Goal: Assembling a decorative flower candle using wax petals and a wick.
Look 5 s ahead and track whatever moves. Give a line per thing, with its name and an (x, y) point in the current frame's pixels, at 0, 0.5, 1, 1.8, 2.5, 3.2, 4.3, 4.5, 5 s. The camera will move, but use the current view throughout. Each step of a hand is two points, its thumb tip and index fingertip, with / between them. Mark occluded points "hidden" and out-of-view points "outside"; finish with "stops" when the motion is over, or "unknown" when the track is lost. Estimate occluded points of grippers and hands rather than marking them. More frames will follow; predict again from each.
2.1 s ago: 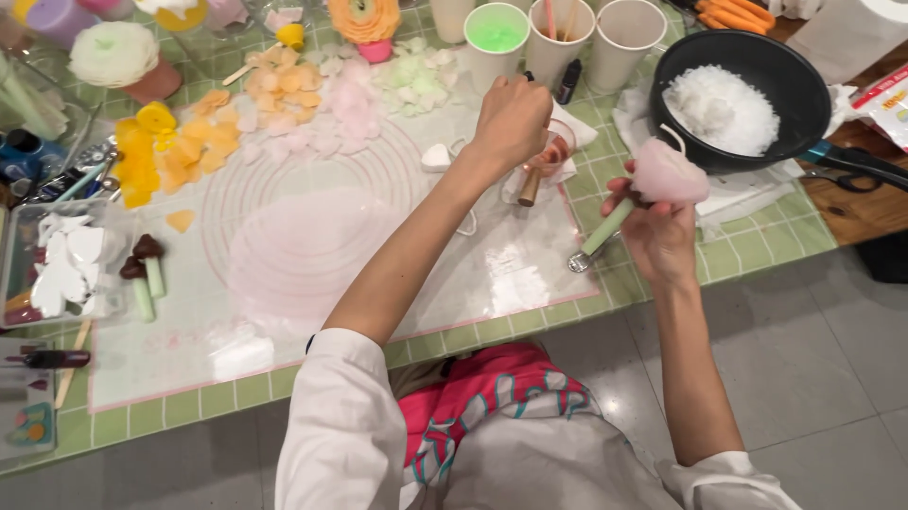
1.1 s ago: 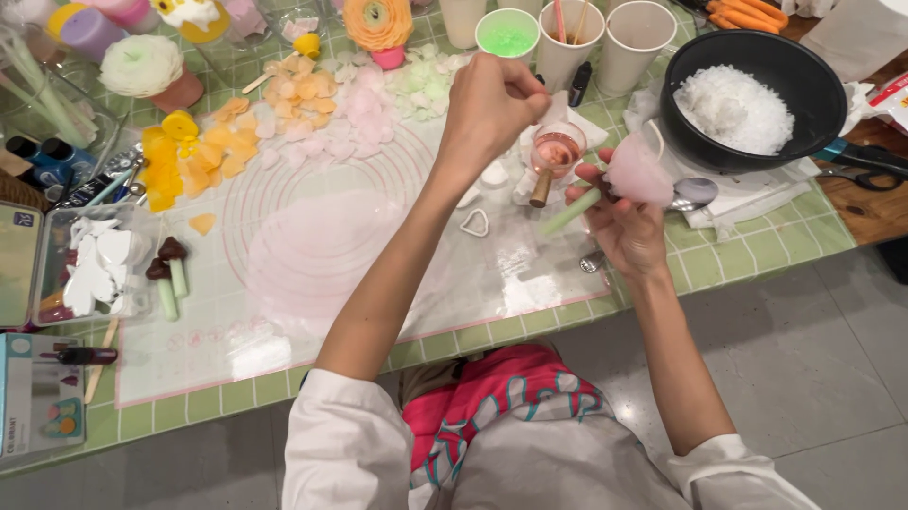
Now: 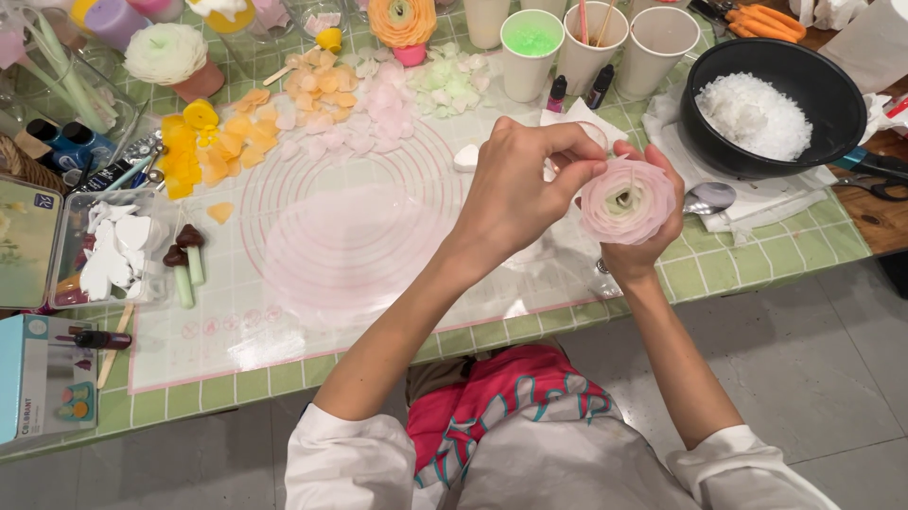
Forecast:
pink wax flower candle with wick: (626, 201) (608, 188) (605, 191) (608, 191) (580, 200) (582, 192) (531, 192) stops
pale pink wax petal: (602, 166) (583, 153) (577, 158) hidden hidden hidden hidden hidden hidden
left hand: (599, 167)/(597, 166) (572, 152)/(577, 146) (570, 158)/(575, 151) (585, 188)/(580, 141) (562, 198)/(560, 153) (564, 185)/(571, 150) (547, 241)/(542, 148) (532, 239)/(528, 134) (534, 238)/(524, 130)
right hand: (580, 196)/(650, 149) (573, 199)/(638, 139) (569, 202)/(626, 143) (567, 200)/(630, 132) (562, 227)/(632, 134) (561, 207)/(612, 136) (552, 211)/(584, 140) (541, 213)/(586, 157) (539, 215)/(587, 166)

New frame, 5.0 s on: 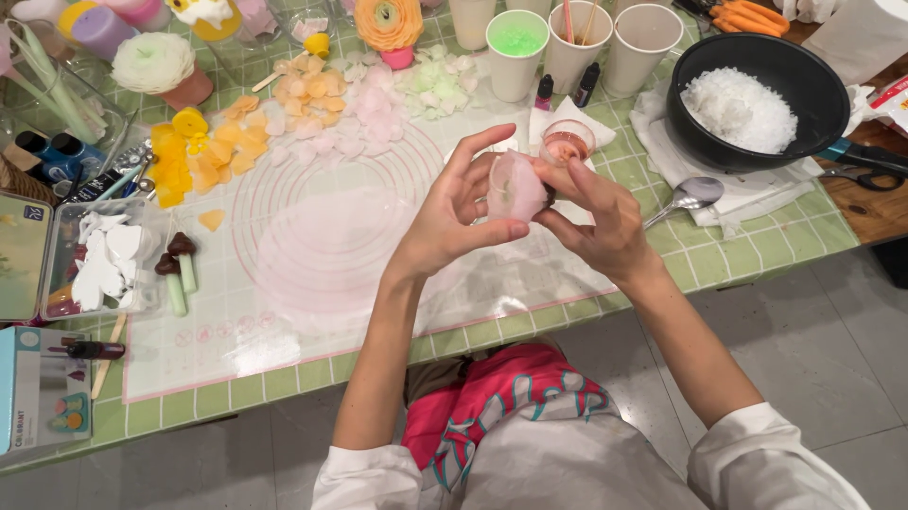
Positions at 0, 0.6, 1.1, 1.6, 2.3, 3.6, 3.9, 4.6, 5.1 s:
pink wax flower candle with wick: (516, 188) (552, 187) (550, 191) (562, 179) (609, 173) (680, 183) (667, 188) (646, 187) (636, 192)
pale pink wax petal: hidden hidden hidden hidden (289, 151) hidden hidden (627, 133) (635, 147)
left hand: (524, 235)/(511, 129) (532, 164)/(528, 138) (534, 157)/(533, 143) (270, 128)/(269, 119) (289, 147)/(283, 147) (546, 140)/(550, 137) (557, 132)/(559, 132) (622, 126)/(615, 124) (625, 146)/(626, 138)
right hand: (528, 213)/(574, 163) (533, 202)/(614, 120) (528, 214)/(600, 122) (531, 210)/(595, 122) (566, 200)/(645, 128) (634, 196)/(738, 137) (630, 196)/(725, 139) (619, 191)/(710, 136) (613, 192)/(696, 131)

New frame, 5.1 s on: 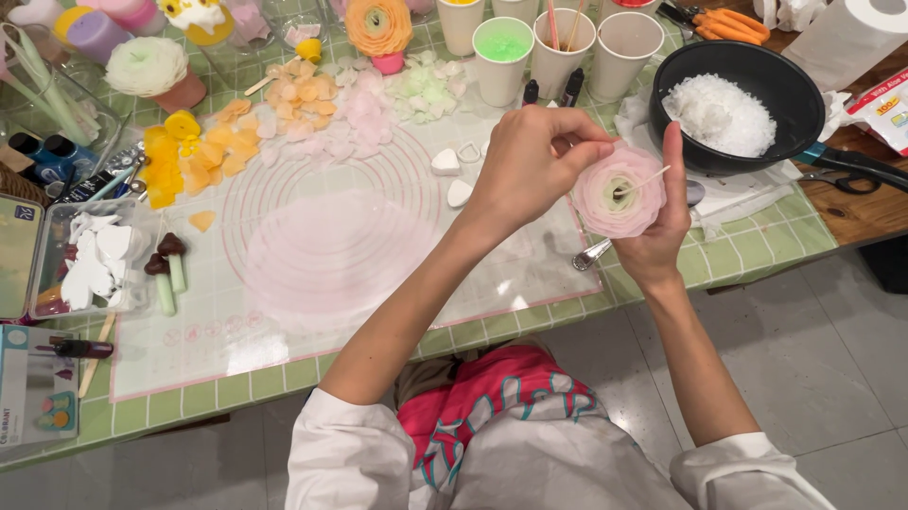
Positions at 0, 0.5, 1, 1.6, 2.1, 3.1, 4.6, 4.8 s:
pink wax flower candle with wick: (619, 193) (597, 189) (586, 185) (587, 187) (585, 191) (603, 192) (597, 175) (603, 178)
pale pink wax petal: (613, 149) (587, 151) (575, 150) (572, 153) (569, 157) hidden hidden hidden
left hand: (603, 148)/(605, 140) (580, 149)/(580, 144) (568, 144)/(572, 143) (565, 151)/(572, 143) (562, 151)/(570, 144) (587, 193)/(594, 151) (581, 250)/(564, 113) (578, 240)/(559, 117)
right hand: (596, 194)/(676, 131) (568, 204)/(669, 121) (564, 205)/(655, 119) (564, 209)/(648, 119) (562, 211)/(642, 119) (574, 200)/(683, 145) (579, 207)/(665, 116) (578, 208)/(670, 117)

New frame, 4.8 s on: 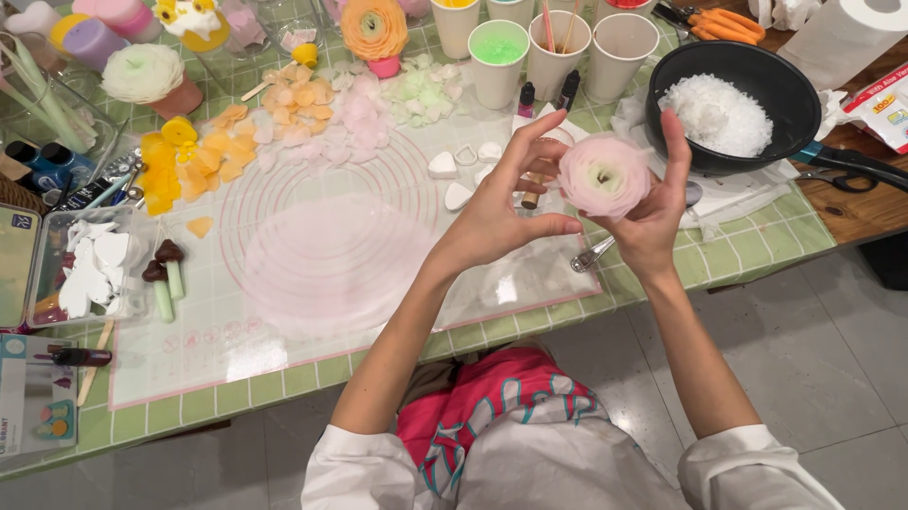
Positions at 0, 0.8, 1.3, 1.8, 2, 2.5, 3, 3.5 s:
pink wax flower candle with wick: (604, 176) (598, 191) (607, 169) (614, 176) (646, 160) (653, 176) (652, 188) (638, 187)
pale pink wax petal: hidden hidden hidden (324, 170) (369, 127) (554, 138) (559, 142) (576, 112)
left hand: (581, 236)/(560, 114) (571, 232)/(564, 124) (318, 156)/(316, 144) (319, 166)/(314, 168) (367, 120)/(361, 116) (544, 133)/(547, 133) (555, 127)/(556, 125) (569, 102)/(568, 103)
right hand: (580, 205)/(672, 114) (576, 209)/(676, 139) (585, 194)/(665, 129) (588, 202)/(676, 133) (611, 188)/(711, 131) (630, 199)/(733, 136) (631, 206)/(727, 147) (617, 205)/(717, 143)

